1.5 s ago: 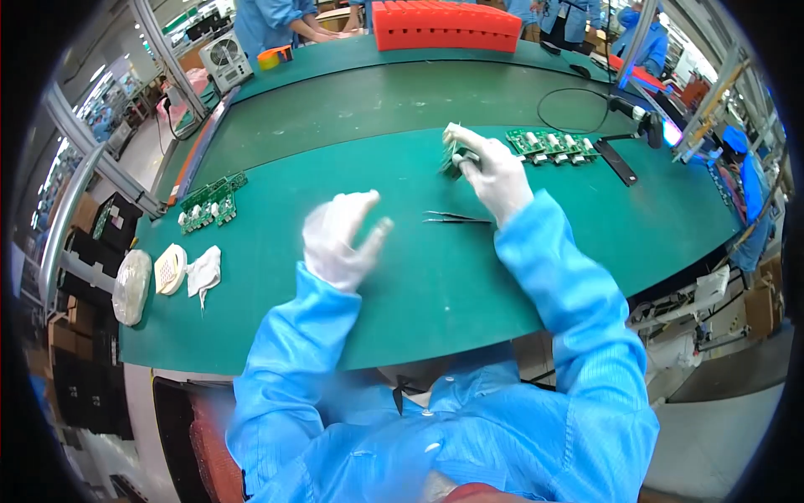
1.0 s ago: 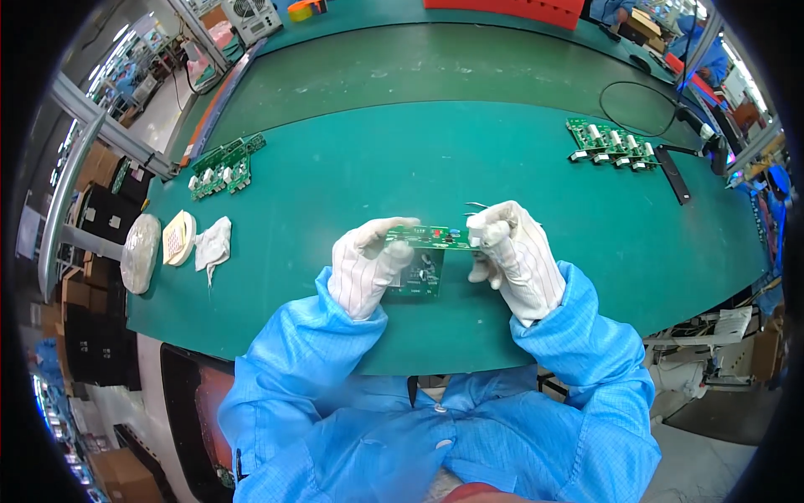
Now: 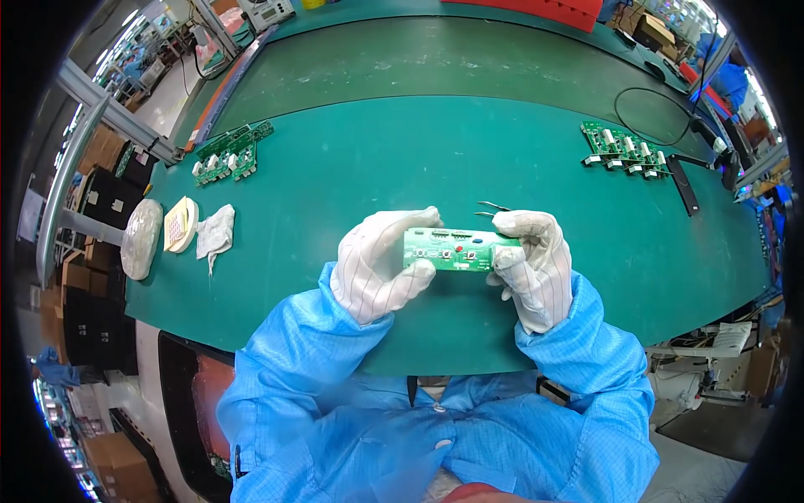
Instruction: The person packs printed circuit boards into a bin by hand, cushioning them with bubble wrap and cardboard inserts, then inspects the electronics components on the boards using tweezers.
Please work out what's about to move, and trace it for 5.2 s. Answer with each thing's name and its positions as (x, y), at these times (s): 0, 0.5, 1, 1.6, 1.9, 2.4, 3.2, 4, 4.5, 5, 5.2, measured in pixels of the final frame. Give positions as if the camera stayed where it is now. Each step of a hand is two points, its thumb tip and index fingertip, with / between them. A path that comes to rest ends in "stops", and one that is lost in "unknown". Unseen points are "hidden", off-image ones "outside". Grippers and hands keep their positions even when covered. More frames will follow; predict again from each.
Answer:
green L-shaped circuit board: (452, 249) (444, 230) (424, 225) (424, 236) (427, 232) (424, 227) (449, 244) (451, 256) (453, 252) (408, 246) (337, 237)
left hand: (432, 271)/(427, 216) (439, 275)/(418, 193) (444, 277)/(381, 162) (438, 290)/(414, 207) (438, 285)/(421, 205) (426, 277)/(373, 180) (450, 317)/(397, 172) (451, 318)/(409, 193) (460, 310)/(432, 203) (412, 288)/(387, 201) (344, 275)/(320, 197)
right hand: (507, 248)/(503, 221) (503, 260)/(504, 219) (481, 264)/(486, 237) (502, 242)/(476, 245) (495, 237)/(473, 250) (488, 227)/(474, 214) (538, 211)/(515, 184) (569, 217)/(513, 180) (571, 208)/(520, 172) (504, 211)/(494, 187) (572, 159)/(561, 137)

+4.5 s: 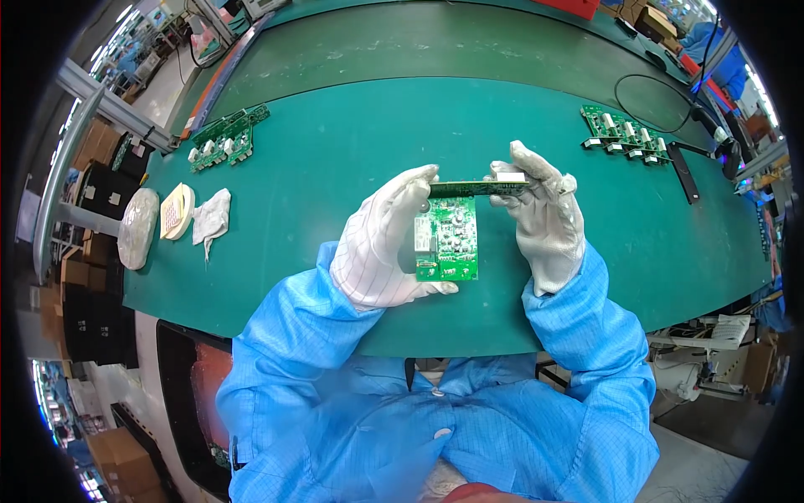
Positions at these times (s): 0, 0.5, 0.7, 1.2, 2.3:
green L-shaped circuit board: (451, 229) (405, 225) (334, 218) (327, 220) (327, 220)
green L-shaped circuit board: (597, 127) (597, 127) (597, 127) (479, 184) (443, 236)
left hand: (459, 290)/(428, 177) (409, 268)/(383, 179) (341, 256)/(316, 177) (459, 248)/(432, 177) (408, 235)/(392, 176)
right hand: (571, 186)/(519, 150) (503, 191)/(493, 166) (572, 141)/(560, 119) (526, 171)/(510, 136) (519, 243)/(495, 209)

